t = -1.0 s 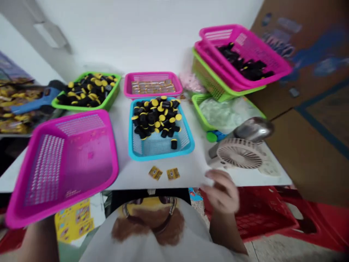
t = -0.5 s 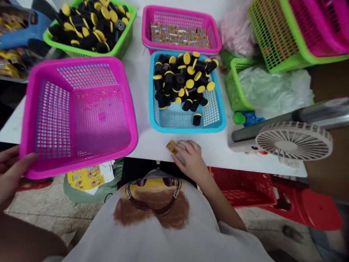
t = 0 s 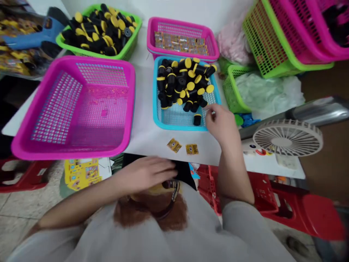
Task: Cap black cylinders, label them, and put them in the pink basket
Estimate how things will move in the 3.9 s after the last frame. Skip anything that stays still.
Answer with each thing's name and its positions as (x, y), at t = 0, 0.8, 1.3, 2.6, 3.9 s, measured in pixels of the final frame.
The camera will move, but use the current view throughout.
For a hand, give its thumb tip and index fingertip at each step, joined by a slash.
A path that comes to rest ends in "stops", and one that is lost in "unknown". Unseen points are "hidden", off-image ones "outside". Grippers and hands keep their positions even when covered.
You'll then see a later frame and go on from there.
empty pink plastic basket: (82, 108) (82, 108) (88, 114) outside outside
black cylinder with yellow cap: (197, 119) (210, 98) (202, 107) (187, 112) hidden
left hand: (169, 173)/(179, 164) (167, 158)/(172, 151) (78, 155)/(87, 151) outside outside
right hand: (207, 116)/(201, 113) (203, 105)/(208, 96) (196, 109)/(199, 101) (183, 113)/(182, 103) (174, 118)/(174, 109)

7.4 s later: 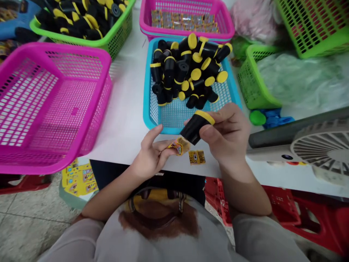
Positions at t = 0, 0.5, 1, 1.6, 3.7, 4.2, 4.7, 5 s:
black cylinder with yellow cap: (196, 127) (180, 130) (167, 146) (161, 141) (85, 161) hidden hidden hidden
black cylinder with yellow cap: (212, 96) (212, 96) (212, 96) (212, 96) (212, 96) (212, 96) (212, 96) (208, 108)
yellow printed label sleeve: (179, 146) (168, 139) (162, 149) (154, 145) (89, 168) hidden hidden hidden
yellow printed label sleeve: (197, 156) (197, 156) (197, 156) (197, 156) (197, 156) (197, 156) (197, 156) (196, 164)
left hand: (175, 153)/(163, 126) (169, 149)/(161, 124) (173, 158)/(148, 118) (169, 154)/(126, 132) (112, 167)/(99, 154) (77, 141)/(85, 140) (169, 190)/(174, 181) (188, 175)/(194, 164)
right hand: (202, 129)/(205, 126) (179, 144)/(190, 136) (171, 153)/(180, 151) (191, 159)/(180, 130) (164, 152)/(162, 160) (204, 120)/(204, 107) (196, 111)/(200, 93) (202, 114)/(199, 100)

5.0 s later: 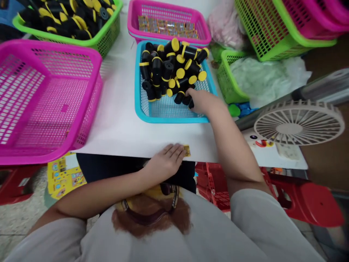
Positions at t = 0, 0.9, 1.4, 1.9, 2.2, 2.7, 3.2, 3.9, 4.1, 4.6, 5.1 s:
black cylinder with yellow cap: (193, 101) (171, 108) (152, 131) (151, 136) (153, 140) (156, 137) (151, 138) (153, 132) (144, 129) (152, 138) (150, 140)
yellow printed label sleeve: (185, 151) (151, 140) (141, 140) (137, 145) (137, 144) (139, 143) (142, 143) (138, 136) (137, 133) (148, 142) hidden
left hand: (179, 162)/(184, 152) (142, 131)/(151, 150) (116, 125)/(150, 155) (128, 154)/(146, 147) (135, 154)/(146, 140) (157, 152)/(151, 136) (156, 146)/(152, 137) (149, 143)/(153, 133) (153, 141)/(130, 111) (169, 145)/(154, 119) (166, 142)/(149, 122)
right hand: (189, 108)/(185, 96) (180, 115)/(179, 98) (165, 142)/(163, 125) (159, 146)/(157, 130) (161, 150)/(157, 132) (162, 146)/(158, 130) (156, 147)/(151, 132) (154, 143)/(159, 139) (157, 147)/(155, 122) (152, 152)/(148, 136) (154, 151)/(147, 140)

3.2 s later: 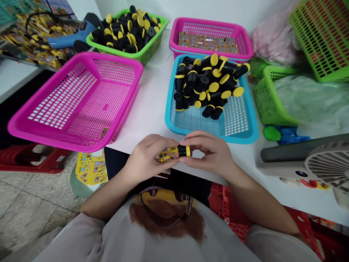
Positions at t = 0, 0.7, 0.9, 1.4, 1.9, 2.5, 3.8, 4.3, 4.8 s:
black cylinder with yellow cap: (179, 151) (181, 145) (176, 142) (180, 151) (175, 151) (176, 160) (108, 133) (109, 130) (66, 166)
yellow printed label sleeve: (168, 154) (168, 147) (168, 145) (177, 157) hidden hidden hidden hidden (65, 166)
left hand: (180, 160)/(178, 149) (173, 154)/(181, 147) (179, 154)/(165, 122) (196, 164)/(184, 132) (190, 157)/(177, 133) (194, 180)/(185, 142) (106, 144)/(115, 133) (107, 142)/(116, 127) outside
right hand: (180, 160)/(179, 145) (180, 156)/(184, 153) (183, 162)/(187, 137) (176, 165)/(179, 151) (177, 163)/(173, 152) (181, 166)/(173, 164) unknown

